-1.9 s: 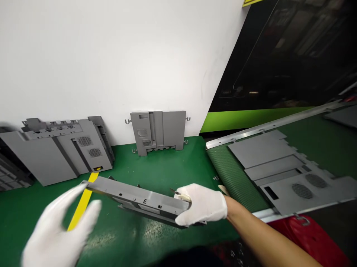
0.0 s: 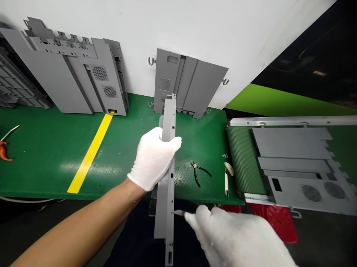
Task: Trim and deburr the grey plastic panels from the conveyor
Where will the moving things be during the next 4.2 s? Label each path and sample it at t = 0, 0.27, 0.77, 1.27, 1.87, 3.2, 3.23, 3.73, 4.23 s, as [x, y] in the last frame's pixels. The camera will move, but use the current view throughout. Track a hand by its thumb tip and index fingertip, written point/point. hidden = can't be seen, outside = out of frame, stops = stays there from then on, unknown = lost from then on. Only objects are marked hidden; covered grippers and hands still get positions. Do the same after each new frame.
grey plastic panel: [166, 178] [167, 177] [167, 177] [161, 169] [163, 159] [163, 162] [163, 162] [164, 163] hidden
cream utility knife: [185, 215] [185, 218] [186, 222] [204, 197] [187, 104] [183, 106] [183, 107] [184, 108] [197, 97]
left hand: [177, 139]/[166, 146] [177, 139]/[167, 145] [177, 140]/[165, 145] [178, 114]/[165, 103] [177, 84]/[180, 98] [178, 86]/[181, 99] stops
right hand: [188, 219]/[206, 236] [190, 225]/[204, 234] [191, 230]/[207, 239] [213, 189]/[229, 213] [187, 100]/[195, 117] [181, 103]/[191, 116] [181, 103]/[191, 116] [182, 104]/[192, 117] [198, 95]/[202, 119]

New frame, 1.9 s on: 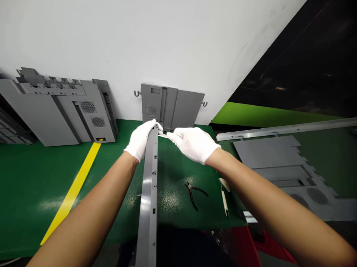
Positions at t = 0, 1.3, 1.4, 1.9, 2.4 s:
cream utility knife: [168, 136] [166, 138] [166, 138] [166, 139] [175, 132]
right hand: [168, 134]/[178, 146] [162, 137]/[175, 145] [162, 137]/[175, 145] [164, 137]/[176, 145] [175, 131]/[183, 149]

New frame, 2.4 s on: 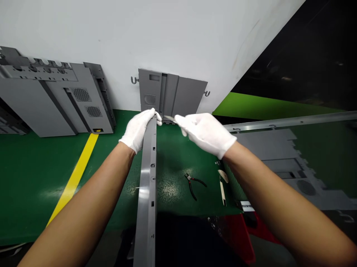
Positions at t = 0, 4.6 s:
grey plastic panel: [282, 163] [155, 165]
cream utility knife: [175, 120] [211, 179]
black-handled cutting pliers: [192, 182] [209, 206]
right hand: [175, 119]/[184, 139] [201, 218]/[199, 212]

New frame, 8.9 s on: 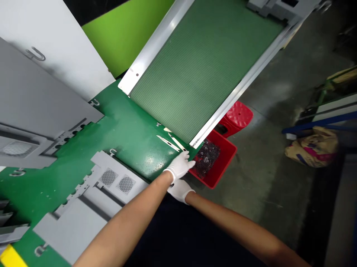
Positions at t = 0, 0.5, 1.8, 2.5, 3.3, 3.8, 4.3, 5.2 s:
grey plastic panel: [95, 211] [110, 213] [88, 221] [96, 216] [101, 213] hidden hidden [94, 207]
cream utility knife: [169, 143] [167, 141] [155, 165] [181, 145] [175, 141] [175, 141] [179, 144] [181, 145]
cream utility knife: [178, 144] [178, 144] [178, 144] [176, 142] [174, 140] [165, 149] [169, 153] [169, 153]
black-handled cutting pliers: [157, 177] [156, 170] [156, 170] [156, 170] [156, 170] [156, 170] [156, 170] [137, 168]
left hand: [192, 162]/[189, 154] [125, 150]/[117, 154] [159, 164]/[160, 171] [124, 159]/[124, 159] [120, 150]/[116, 157] unknown

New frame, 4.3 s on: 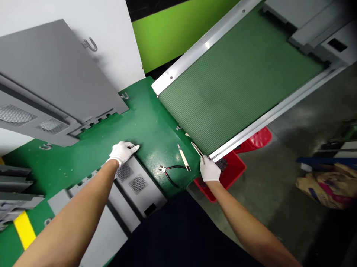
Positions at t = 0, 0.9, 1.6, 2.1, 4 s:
black-handled cutting pliers: [168, 171] [150, 165] [141, 161] [141, 160] [137, 155]
right hand: [204, 159]/[204, 159] [153, 172]/[151, 170] [137, 159]/[143, 166] [136, 160]/[142, 165] [132, 154]/[143, 162]

